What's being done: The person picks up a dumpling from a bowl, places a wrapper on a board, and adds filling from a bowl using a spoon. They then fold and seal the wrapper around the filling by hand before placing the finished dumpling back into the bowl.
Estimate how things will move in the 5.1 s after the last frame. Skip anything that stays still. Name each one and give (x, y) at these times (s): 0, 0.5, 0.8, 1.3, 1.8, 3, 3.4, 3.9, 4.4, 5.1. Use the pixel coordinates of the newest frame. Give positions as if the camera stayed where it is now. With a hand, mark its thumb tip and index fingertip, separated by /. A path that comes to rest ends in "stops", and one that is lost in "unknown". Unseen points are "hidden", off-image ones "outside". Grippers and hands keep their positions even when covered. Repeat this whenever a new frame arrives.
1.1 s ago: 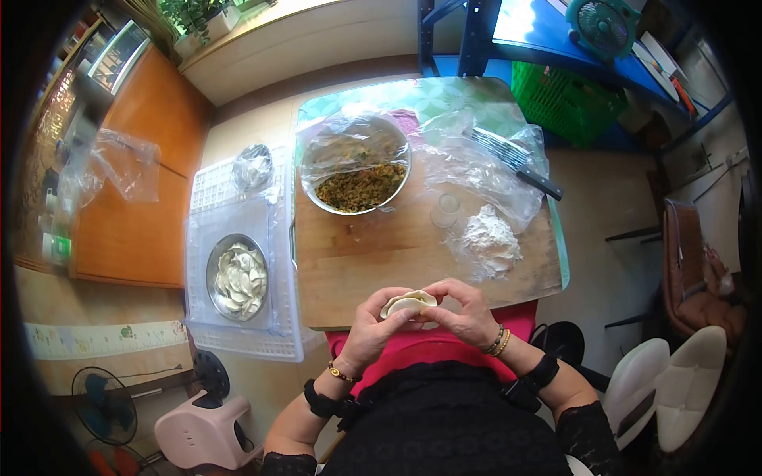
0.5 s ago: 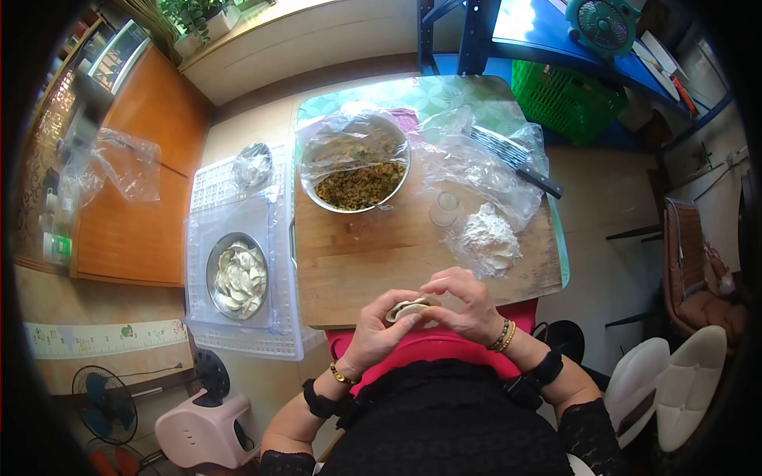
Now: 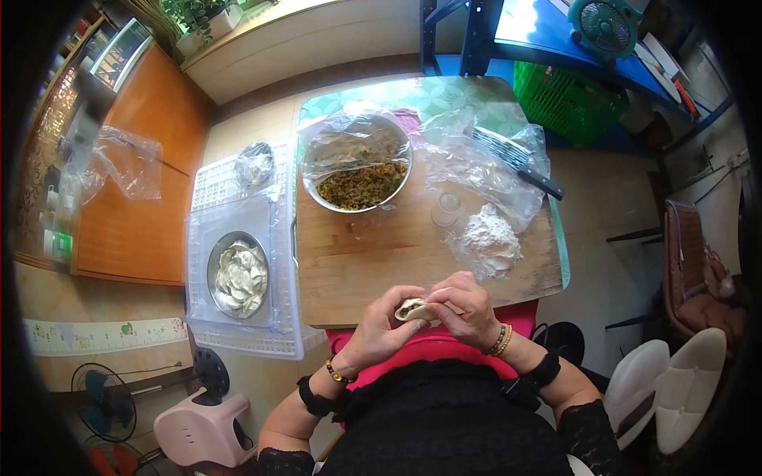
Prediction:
white dumpling with filling: (413, 309) (416, 309) (415, 306) (416, 308) (416, 309) (394, 298) (400, 301) (405, 308) (404, 316) (402, 321)
left hand: (421, 322)/(425, 294) (420, 323)/(429, 292) (423, 320)/(430, 293) (424, 320)/(434, 300) (425, 318)/(434, 305) (395, 305)/(395, 284) (405, 304)/(409, 288) (415, 316)/(419, 295) (416, 329)/(420, 299) (414, 332)/(418, 299)
right hand: (426, 311)/(432, 302) (424, 313)/(426, 301) (423, 310)/(432, 304) (423, 311)/(422, 301) (420, 316)/(419, 303) (415, 318)/(420, 295) (421, 307)/(425, 300) (426, 309)/(429, 300) (423, 324)/(426, 311) (413, 333)/(408, 306)

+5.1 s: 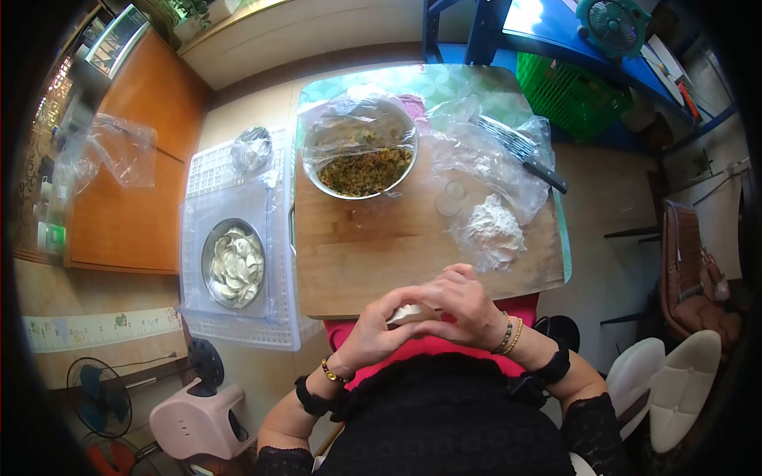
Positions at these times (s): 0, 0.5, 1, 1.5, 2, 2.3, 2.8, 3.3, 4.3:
left hand: (420, 325)/(424, 290) (403, 324)/(413, 292) (386, 311)/(425, 302) (395, 292)/(441, 311) (394, 283)/(435, 326) (394, 280)/(439, 315) (371, 280)/(428, 306) (377, 285)/(426, 307) (418, 320)/(424, 303)
right hand: (420, 326)/(416, 299) (433, 321)/(435, 313) (437, 325)/(442, 318) (430, 326)/(435, 317) (418, 325)/(417, 317) (410, 323)/(408, 317) (429, 327)/(428, 300) (421, 334)/(422, 321) (430, 319)/(437, 310)

